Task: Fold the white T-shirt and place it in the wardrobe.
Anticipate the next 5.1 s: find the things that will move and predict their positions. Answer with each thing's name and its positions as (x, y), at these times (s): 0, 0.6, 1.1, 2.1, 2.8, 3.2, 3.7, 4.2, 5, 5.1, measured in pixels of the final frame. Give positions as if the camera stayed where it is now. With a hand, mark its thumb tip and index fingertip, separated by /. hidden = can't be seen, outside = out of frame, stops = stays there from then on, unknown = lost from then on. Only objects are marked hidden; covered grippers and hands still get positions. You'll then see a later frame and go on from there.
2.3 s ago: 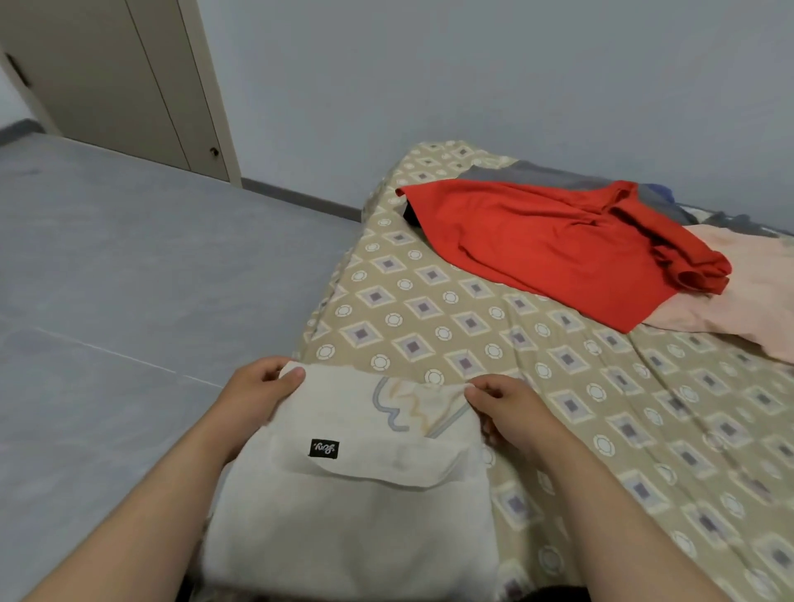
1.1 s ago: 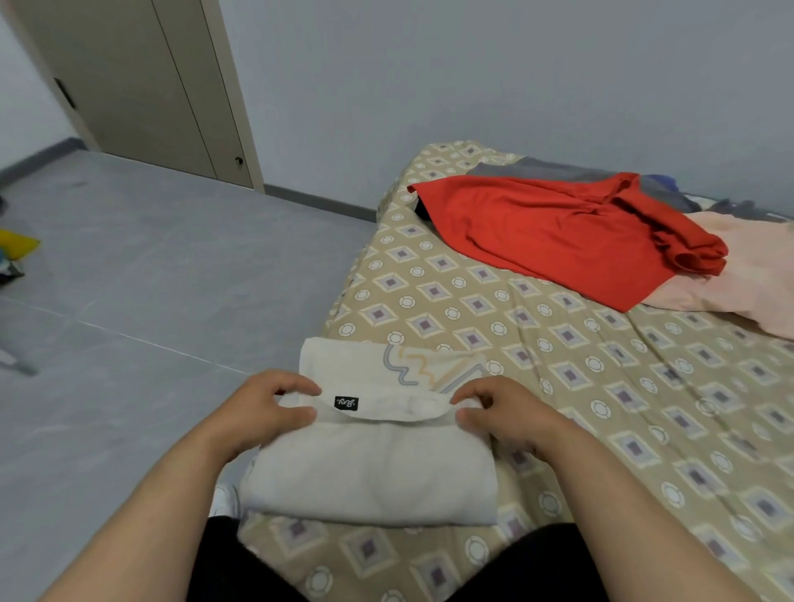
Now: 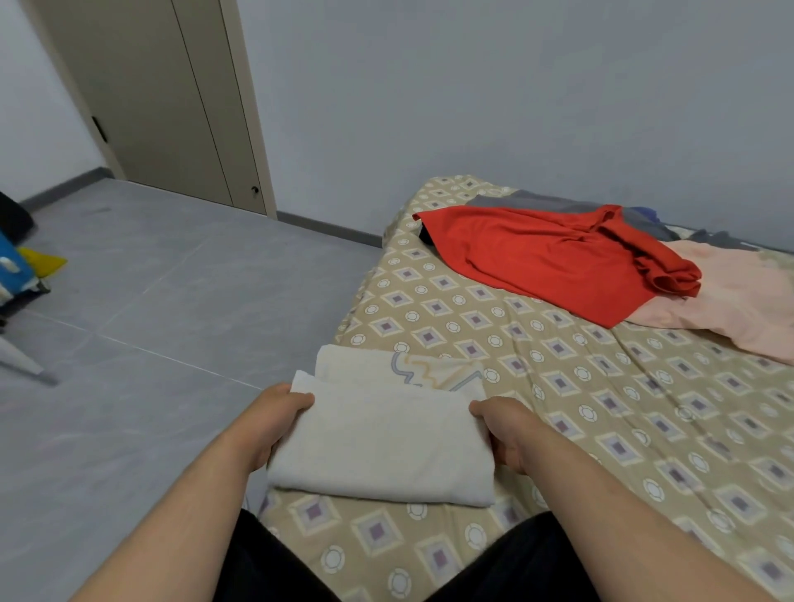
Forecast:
white T-shirt: (386, 432) (390, 414) (392, 407) (391, 406) (393, 402) (394, 404) (396, 406) (395, 405) (400, 414) (403, 414)
left hand: (306, 401)/(318, 402) (317, 365)/(327, 364) (316, 369)/(324, 358) (312, 441)/(302, 445) (325, 417)/(317, 423) (319, 429)/(312, 431) (339, 381)/(327, 397) (338, 383)/(334, 390) (328, 385)/(327, 385) (328, 382)/(325, 383)
right hand: (471, 409)/(467, 417) (472, 369)/(465, 372) (469, 366)/(465, 367) (467, 459)/(477, 470) (455, 446)/(462, 448) (476, 460)/(484, 459) (468, 389)/(487, 411) (463, 385)/(474, 401) (474, 385)/(473, 387) (479, 383)/(477, 385)

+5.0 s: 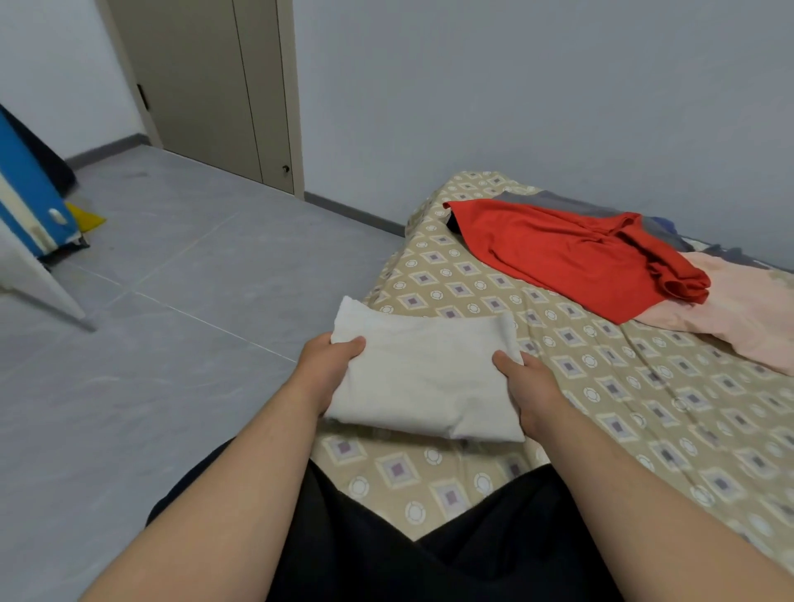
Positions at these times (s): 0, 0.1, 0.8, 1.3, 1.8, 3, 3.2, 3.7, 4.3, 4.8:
white T-shirt: (426, 374) (429, 374) (354, 299) (240, 207) outside hidden hidden hidden hidden hidden
left hand: (363, 342)/(362, 342) (364, 338)/(362, 339) (293, 293)/(296, 297) (182, 235)/(181, 227) outside unknown
right hand: (494, 354)/(492, 356) (499, 352)/(497, 354) (419, 278)/(420, 292) (312, 196)/(310, 200) outside outside unknown

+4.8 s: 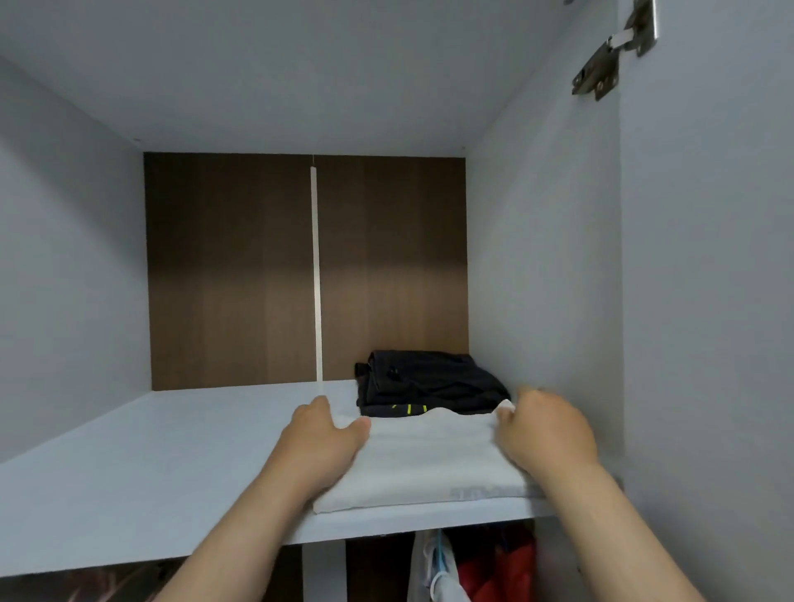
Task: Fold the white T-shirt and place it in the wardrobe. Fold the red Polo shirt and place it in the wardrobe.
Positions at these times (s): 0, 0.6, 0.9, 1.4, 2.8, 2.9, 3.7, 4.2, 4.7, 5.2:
white T-shirt: (428, 459) (450, 441) (450, 432) (451, 437) (416, 477) (416, 477) hidden hidden hidden hidden
left hand: (365, 416)/(332, 410) (429, 440)/(393, 424) (434, 433)/(397, 419) (450, 441)/(432, 402) outside outside unknown
right hand: (503, 402)/(517, 410) (490, 426)/(499, 440) (491, 418)/(501, 431) (461, 423)/(470, 396) outside outside unknown

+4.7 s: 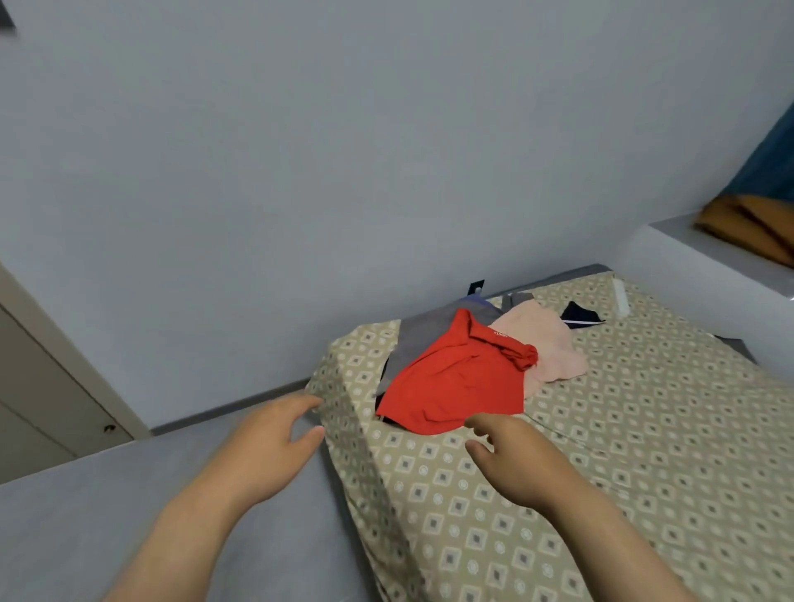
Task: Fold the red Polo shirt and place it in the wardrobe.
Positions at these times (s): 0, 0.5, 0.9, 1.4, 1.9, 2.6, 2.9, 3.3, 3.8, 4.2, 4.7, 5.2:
red polo shirt: (459, 379) (459, 379) (459, 379) (456, 369) (462, 366) (466, 333) (474, 306) (524, 282) (588, 240) (576, 266) (528, 312) (489, 300)
left hand: (319, 427)/(321, 396) (367, 399)/(370, 388) (390, 391)/(391, 383) (387, 400)/(383, 394) (396, 386)/(397, 385) (457, 221)/(459, 215) (481, 129)/(482, 126) (492, 37)/(490, 42) (517, 21)/(517, 21) (496, 54)/(498, 60) (415, 167)/(424, 131) (376, 189)/(376, 172)
right hand: (467, 434)/(460, 414) (472, 407)/(469, 392) (469, 403)/(466, 391) (432, 394)/(430, 393) (427, 389)/(426, 387) (496, 308)/(499, 316) (576, 278)/(579, 297) (689, 237)/(704, 256) outside outside (766, 185)/(757, 199) (647, 187)/(643, 201)

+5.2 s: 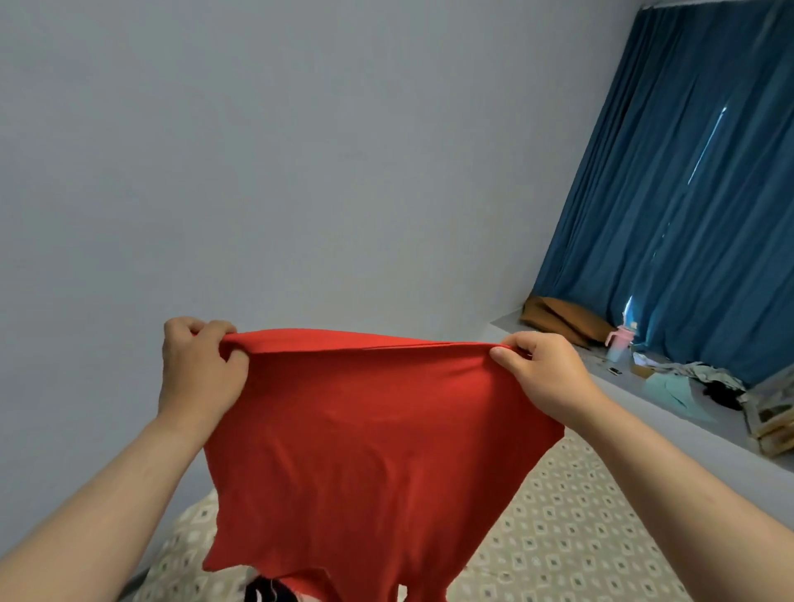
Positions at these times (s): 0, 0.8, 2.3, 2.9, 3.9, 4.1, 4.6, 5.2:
red polo shirt: (372, 459) (409, 583) outside outside outside outside outside outside
left hand: (232, 353)/(232, 333) (301, 589)/outside outside outside outside outside outside (432, 583)/(436, 589)
right hand: (491, 347)/(491, 358) (464, 488)/(464, 496) outside outside outside outside (475, 594)/(469, 573) outside/(472, 576)

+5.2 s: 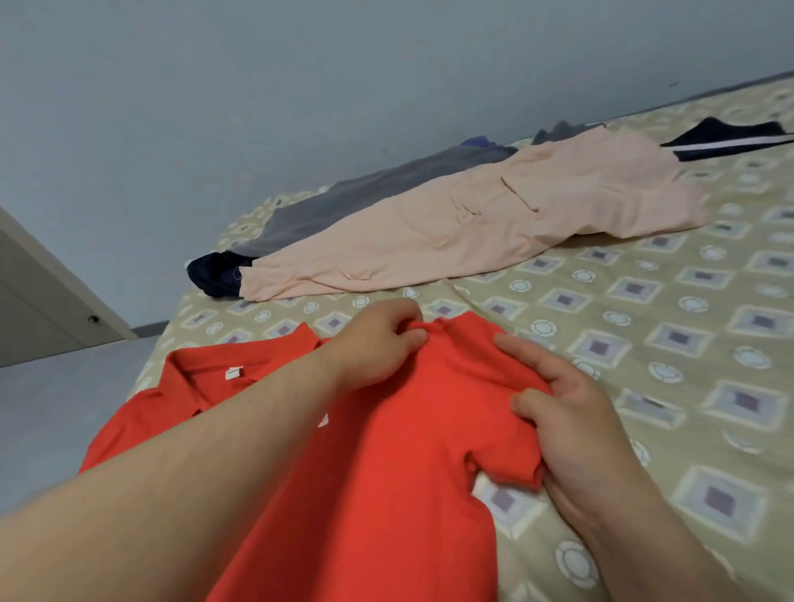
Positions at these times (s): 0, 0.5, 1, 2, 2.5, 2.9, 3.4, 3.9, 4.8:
red polo shirt: (335, 509) (270, 506) (276, 521) (337, 540) (393, 529) (298, 487) (254, 514) (264, 518) (269, 542)
left hand: (418, 331)/(410, 337) (469, 478)/(437, 387) (487, 541)/(442, 404) (464, 349)/(476, 322) (531, 328)/(530, 324) (464, 431)/(449, 376) (500, 407)/(478, 346) (478, 409)/(454, 344) (336, 398)/(343, 393)
right hand: (509, 409)/(492, 336) (515, 387)/(521, 411) (476, 453)/(485, 464) (533, 412)/(557, 434) (554, 407)/(590, 416) (522, 404)/(537, 346) (529, 446)/(515, 399) (562, 372)/(555, 331) (413, 456)/(415, 432)

